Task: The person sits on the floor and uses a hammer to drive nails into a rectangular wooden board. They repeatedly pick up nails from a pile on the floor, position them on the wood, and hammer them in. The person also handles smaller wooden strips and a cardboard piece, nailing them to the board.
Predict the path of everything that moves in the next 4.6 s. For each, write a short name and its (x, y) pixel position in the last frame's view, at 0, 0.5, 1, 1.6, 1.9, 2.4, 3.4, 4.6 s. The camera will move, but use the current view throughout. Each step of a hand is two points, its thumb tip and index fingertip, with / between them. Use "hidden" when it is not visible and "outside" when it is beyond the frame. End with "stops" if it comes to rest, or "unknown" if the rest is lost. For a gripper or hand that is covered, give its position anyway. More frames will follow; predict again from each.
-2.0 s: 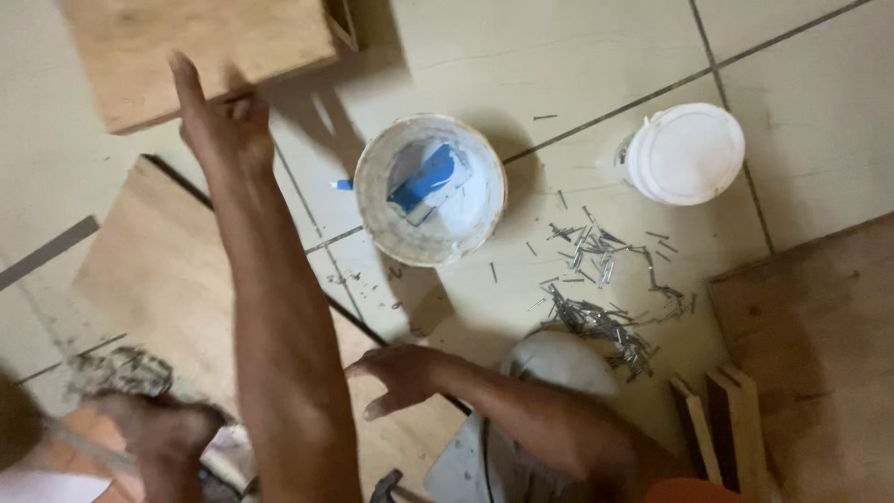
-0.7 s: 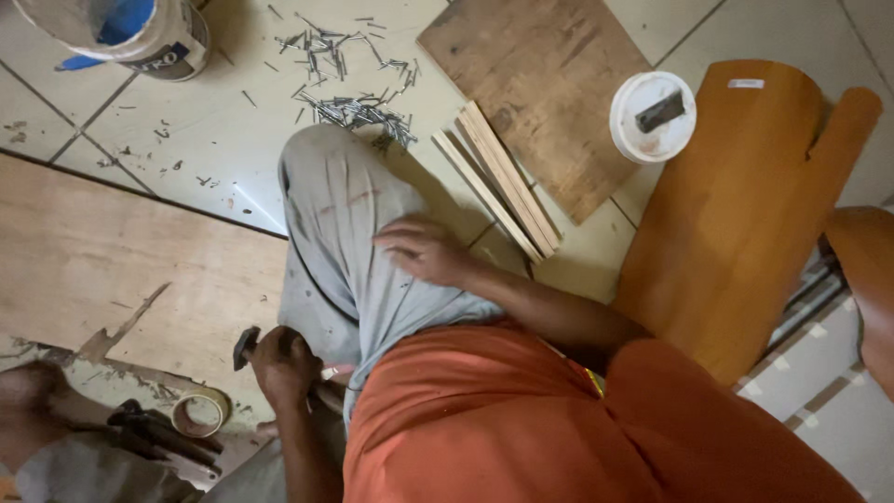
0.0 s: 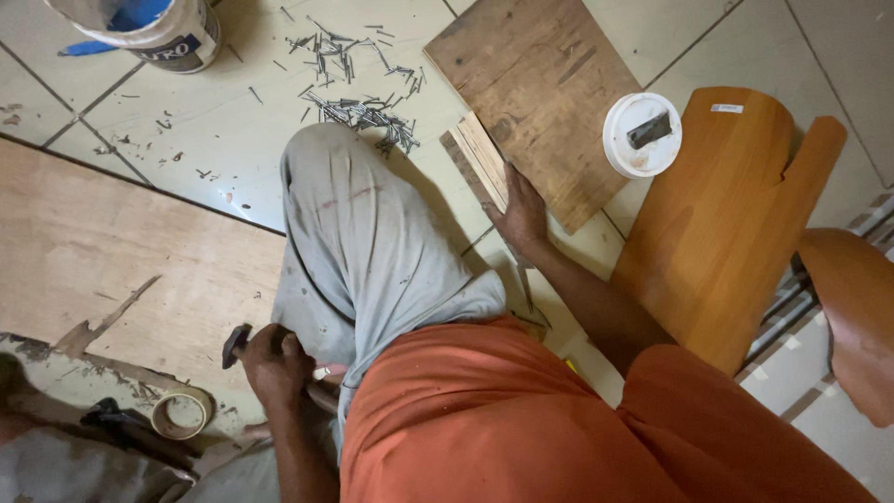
hammer with wooden handle: (285, 370) (282, 369) (282, 370) (282, 371) (269, 373) (259, 377) (265, 375) (282, 372)
plywood strip with black lettering: (500, 165) (505, 166) (517, 180) (517, 178) (506, 187) (493, 156) (199, 271) (199, 271)
plain plywood strip: (490, 172) (495, 172) (508, 186) (503, 187) (500, 193) (491, 160) (221, 269) (221, 269)
left hand: (293, 338)/(289, 342) (294, 339)/(291, 338) (293, 340)/(284, 330) (293, 338)/(288, 333) (282, 336)/(268, 333) (305, 343)/(246, 340) (304, 344)/(260, 335) (292, 373)/(249, 364)
right hand: (485, 207)/(511, 160) (502, 211)/(516, 160) (501, 216)/(513, 173) (497, 216)/(505, 176) (503, 207)/(500, 182) (494, 184)/(494, 161) (272, 175)/(248, 165) (423, 132)/(417, 125)

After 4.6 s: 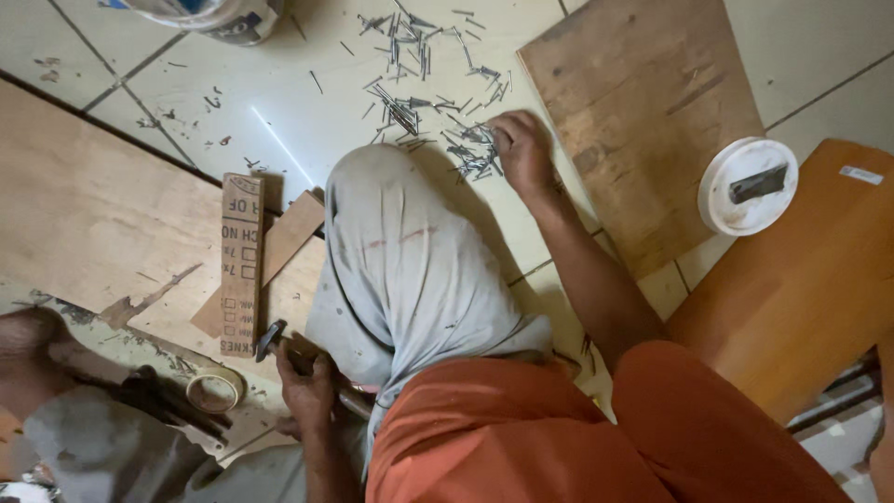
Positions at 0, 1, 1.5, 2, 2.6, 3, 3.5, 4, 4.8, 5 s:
right hand: (497, 130)/(493, 122) (506, 127)/(511, 106) (497, 174)/(496, 173) (493, 189)/(481, 180) (498, 190)/(486, 185) (495, 176)/(493, 173) (502, 166)/(501, 168) (497, 177)/(486, 161) (483, 161)/(490, 163) (479, 145)/(480, 137)

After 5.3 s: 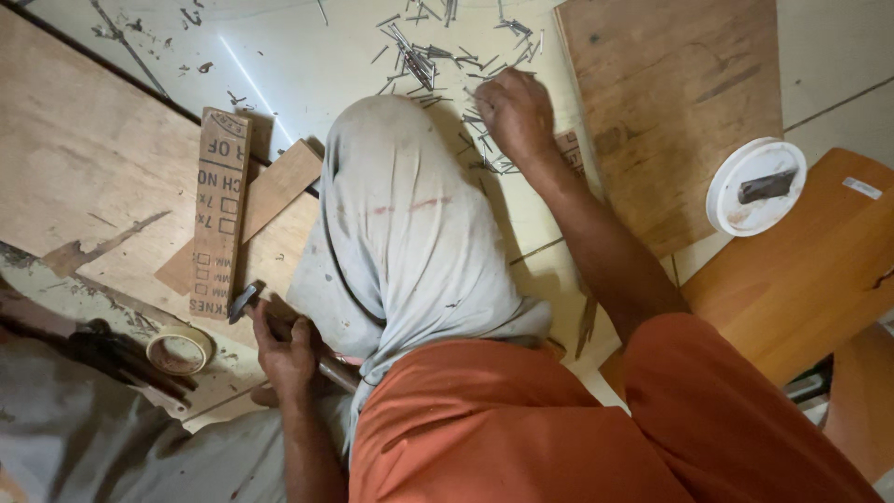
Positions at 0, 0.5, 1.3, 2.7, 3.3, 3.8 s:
small steel nail: hidden hidden hidden (521, 78) (473, 69) (361, 50)
left hand: (301, 320)/(259, 301) (301, 325)/(262, 306) (302, 324)/(263, 306) (303, 320)/(264, 301) (301, 321)/(265, 303) (312, 322)/(297, 312)
right hand: (482, 94)/(480, 93) (443, 102)/(421, 85) (481, 69)/(481, 73) (522, 66)/(518, 58) (473, 103)/(467, 75) (352, 67)/(352, 52)

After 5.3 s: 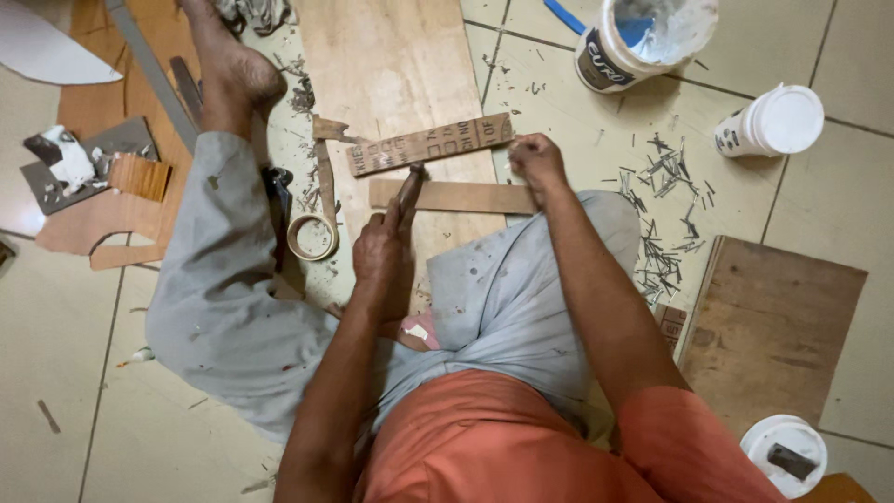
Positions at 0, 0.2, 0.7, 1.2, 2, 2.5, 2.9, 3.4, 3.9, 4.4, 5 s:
hammer with wooden handle: (395, 231) (395, 252) (399, 272) (398, 272) (415, 249) (450, 195) (448, 192) (418, 211) (383, 241) stops
plywood strip with black lettering: (430, 145) (422, 147) (408, 152) (412, 154) (410, 157) (407, 158) (405, 158) (408, 156) (411, 126) (467, 120) (459, 141)
plain plywood strip: (454, 197) (456, 213) (459, 232) stops
small steel nail: (514, 151) (508, 159) (489, 143) (488, 145) (480, 151) (478, 149) (477, 151) (479, 151) hidden hidden hidden
left hand: (405, 235)/(394, 200) (404, 261)/(386, 226) (415, 309)/(414, 300) (415, 313)/(416, 309) (415, 300)/(404, 277) (448, 239)/(434, 220) (448, 237)/(433, 218) (417, 260)/(411, 247) (392, 283)/(394, 275) (394, 282)/(391, 273) (385, 283)/(372, 271)
right hand: (508, 140)/(511, 136) (499, 151)/(504, 152) (482, 143)/(486, 138) (486, 146)/(488, 143) (477, 154)/(482, 142) (480, 157)/(487, 134) (481, 156)/(487, 136) (467, 167)/(480, 133) (435, 149)/(427, 108) (448, 132)/(489, 99) (421, 148)/(427, 119)

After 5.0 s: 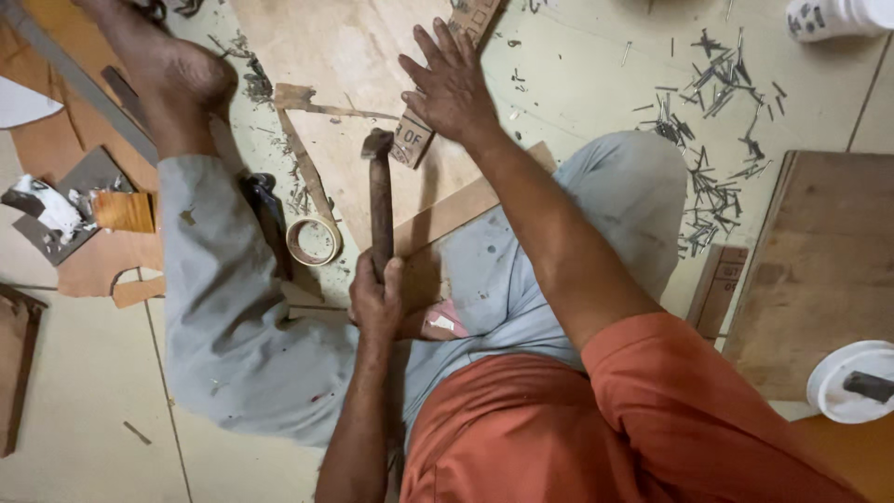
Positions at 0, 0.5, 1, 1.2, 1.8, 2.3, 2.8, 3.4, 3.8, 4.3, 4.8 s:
hammer with wooden handle: (381, 217) (342, 218) (307, 301) (388, 220) (387, 216) (283, 252) (304, 203) (252, 241) (254, 236) (239, 246) (295, 225)
plywood strip with black lettering: (447, 77) (447, 82) (445, 81) (445, 80) (449, 76) (431, 96) (392, 121) stops
left hand: (396, 265)/(379, 253) (368, 265)/(362, 262) (375, 275)/(371, 273) (392, 252)/(386, 257) (399, 264)/(385, 262) (320, 287)/(337, 289) (334, 238)/(337, 238) (318, 264)/(309, 250) (314, 264)/(305, 252) (310, 267)/(316, 271) (333, 266)/(345, 268)
right hand: (403, 98)/(403, 58) (402, 100)/(401, 61) (401, 100)/(402, 62) (401, 101)/(400, 62) (400, 101)/(399, 61) (411, 142)/(392, 100) (368, 153)/(348, 115) (365, 158)/(351, 105) (362, 154)/(361, 113) stops

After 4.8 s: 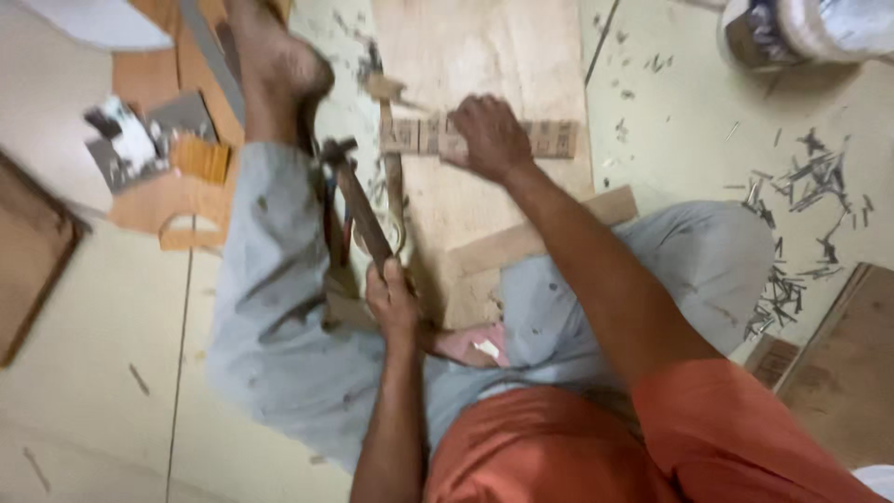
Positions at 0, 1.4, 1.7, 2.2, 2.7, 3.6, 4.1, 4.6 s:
hammer with wooden handle: (363, 214) (383, 210) (318, 268) (422, 262) (334, 182) (323, 176) (373, 222) (407, 260)
left hand: (390, 263)/(398, 267) (415, 242)/(398, 235) (383, 281)/(373, 264) (373, 286)/(384, 263) (312, 207)/(307, 184) (310, 209)/(291, 204) (341, 244)/(319, 233) (357, 266)/(350, 259)
right hand: (445, 160)/(453, 118) (443, 165)/(433, 125) (445, 167)/(436, 128) (450, 141)/(462, 127) (435, 134)/(450, 135) (435, 142)/(451, 141) (431, 140)/(447, 143) (431, 148)/(446, 146)

